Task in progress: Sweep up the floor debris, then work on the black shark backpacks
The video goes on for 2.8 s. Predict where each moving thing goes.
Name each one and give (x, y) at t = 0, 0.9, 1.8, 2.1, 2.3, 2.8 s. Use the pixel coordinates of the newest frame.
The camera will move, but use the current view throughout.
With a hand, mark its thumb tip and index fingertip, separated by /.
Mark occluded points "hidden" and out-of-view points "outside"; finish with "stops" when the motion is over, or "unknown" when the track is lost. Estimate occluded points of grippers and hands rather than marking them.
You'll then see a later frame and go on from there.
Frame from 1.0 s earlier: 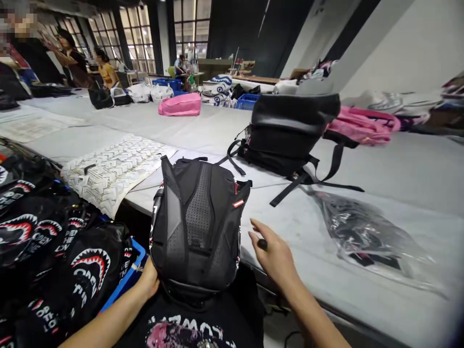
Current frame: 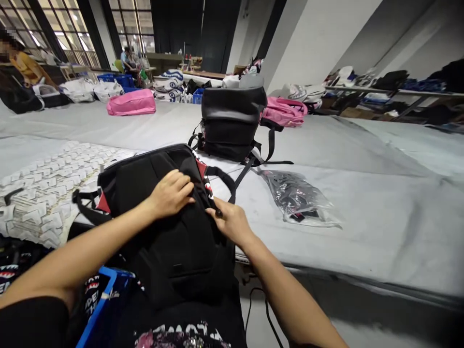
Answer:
black shark-print backpack: (167, 222) (179, 225) (175, 218) stops
green pen-shaped tool: (218, 212) (231, 205) (232, 206) (225, 205) (223, 203) (220, 197)
left hand: (195, 206)/(191, 192) (193, 205)/(189, 194) (205, 209)/(202, 211) stops
right hand: (207, 212)/(206, 210) (216, 198)/(216, 194) (221, 200)/(223, 205) (214, 202)/(217, 207) (212, 202)/(216, 207) (210, 200)/(214, 204)

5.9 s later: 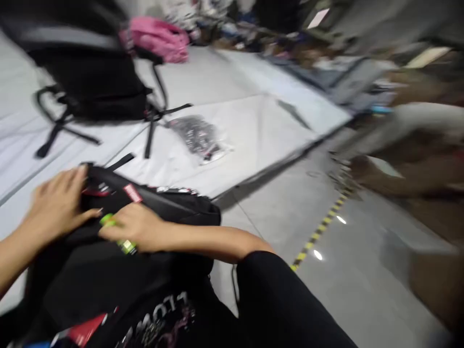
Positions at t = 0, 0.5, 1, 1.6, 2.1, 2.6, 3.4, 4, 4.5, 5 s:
black shark-print backpack: (120, 246) (136, 234) (130, 231) (131, 227) (142, 227) (123, 240) (141, 232) (141, 232) (136, 232) (136, 229)
green pen-shaped tool: (120, 235) (140, 215) (139, 207) (137, 206) (117, 220) (128, 218) (131, 218) (101, 226) (100, 227) (103, 224)
right hand: (115, 236)/(105, 238) (133, 220)/(124, 208) (129, 213)/(123, 211) (128, 214)/(120, 212) (112, 220)/(110, 220) (121, 220)/(127, 219) (124, 221)/(117, 219) (92, 233)/(86, 231) (89, 234)/(83, 231) (97, 232)/(88, 229)

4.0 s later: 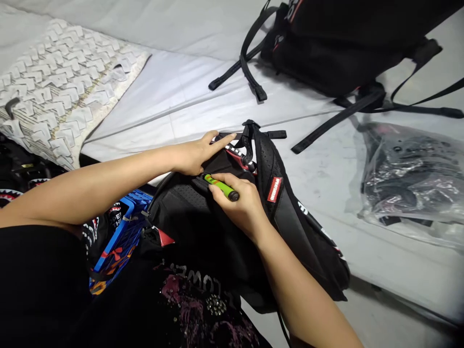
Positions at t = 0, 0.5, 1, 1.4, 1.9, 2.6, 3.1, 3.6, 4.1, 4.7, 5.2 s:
black shark-print backpack: (243, 222) (239, 218) (240, 216) (238, 216) (238, 215) (239, 216) (217, 221) (223, 224) (219, 224) (236, 238) (213, 240)
green pen-shaped tool: (221, 187) (219, 186) (224, 186) (215, 183) (217, 184) (217, 182) (237, 188) (347, 227) (434, 257) (307, 178) (279, 187)
small black and pink tag: hidden hidden hidden hidden hidden hidden hidden hidden (383, 223) (283, 193) (202, 173)
left hand: (199, 169)/(234, 134) (196, 169)/(232, 135) (198, 169)/(232, 135) (198, 169)/(232, 134) (199, 169)/(233, 134) (197, 166)/(230, 135) (201, 163)/(226, 132) (209, 165)/(225, 132) (208, 166)/(223, 131) (215, 168)/(220, 125) (216, 173)/(202, 158)
right hand: (211, 186)/(208, 179) (208, 184)/(205, 176) (214, 188)/(210, 179) (211, 185)/(205, 177) (211, 185)/(206, 176) (209, 183)/(204, 174) (233, 188)/(230, 186) (401, 219)/(397, 216) (401, 228)/(386, 223) (288, 173)/(276, 170) (239, 173)/(226, 158)

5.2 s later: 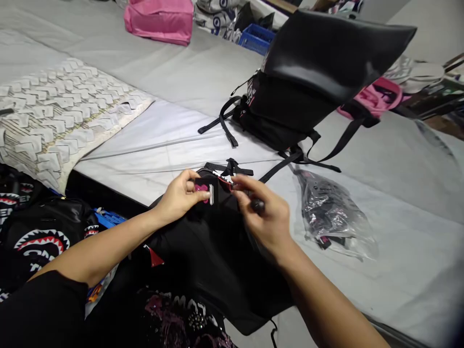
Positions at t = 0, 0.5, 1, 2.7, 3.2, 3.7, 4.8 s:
black shark-print backpack: (214, 246) (217, 243) (217, 241) (308, 265) hidden outside outside
green pen-shaped tool: (257, 205) hidden hidden (321, 306) (383, 201) hidden (267, 171)
small black and pink tag: (204, 193) (217, 197) hidden hidden hidden hidden hidden
stack of black backpacks: (315, 82) (315, 82) (315, 82) (315, 82) (315, 82) (315, 82) (296, 94)
left hand: (217, 194)/(204, 182) (191, 202)/(184, 176) (190, 202)/(185, 182) (342, 240)/(407, 233) unknown
right hand: (233, 195)/(225, 185) (230, 198)/(222, 196) (204, 193)/(200, 191) (299, 339)/(255, 260) (372, 194)/(346, 164) unknown

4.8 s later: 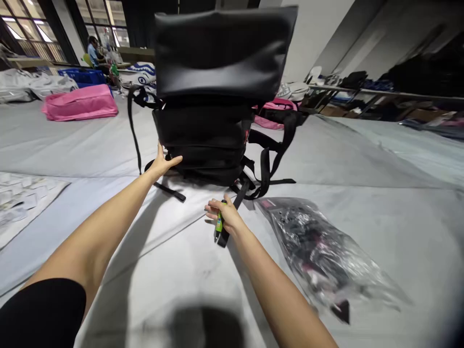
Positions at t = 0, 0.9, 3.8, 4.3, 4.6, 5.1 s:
black shark-print backpack: (221, 60) (225, 145) hidden (267, 77) stops
green pen-shaped tool: (219, 224) (238, 192) outside outside outside hidden
stack of black backpacks: (207, 140) (240, 155) (246, 152) stops
left hand: (182, 157)/(162, 140) (216, 150)/(210, 135) unknown
right hand: (212, 199)/(223, 192) (239, 177)/(241, 176) outside outside outside unknown

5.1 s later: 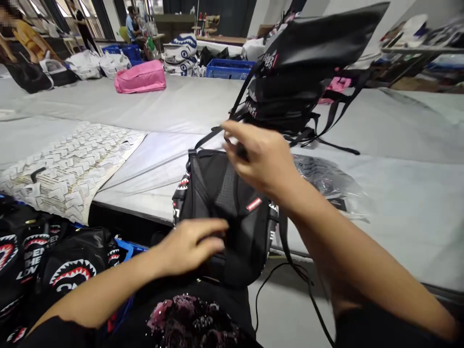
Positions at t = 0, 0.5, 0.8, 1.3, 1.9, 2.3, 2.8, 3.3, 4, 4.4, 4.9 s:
black shark-print backpack: (226, 217) (219, 214) (202, 219) (199, 225) (196, 214) (201, 210) (202, 218) (193, 209) (190, 206) (191, 205) (194, 206)
green pen-shaped tool: (241, 152) (263, 214) (242, 210) (240, 208) (248, 200) (255, 194) (242, 204) (247, 207) (248, 209) (248, 206) (235, 211)
left hand: (225, 247)/(229, 231) (182, 210)/(167, 187) (225, 221)/(226, 208) (200, 206)/(195, 203) (288, 252)/(287, 222) (228, 224)/(229, 220) (226, 191)/(212, 182) (221, 206)/(221, 196) (219, 205)/(219, 210) (219, 204)/(220, 210) (213, 198)/(212, 191)
right hand: (228, 147)/(221, 131) (248, 207)/(253, 203) (233, 207)/(237, 200) (233, 208)/(236, 204) unknown

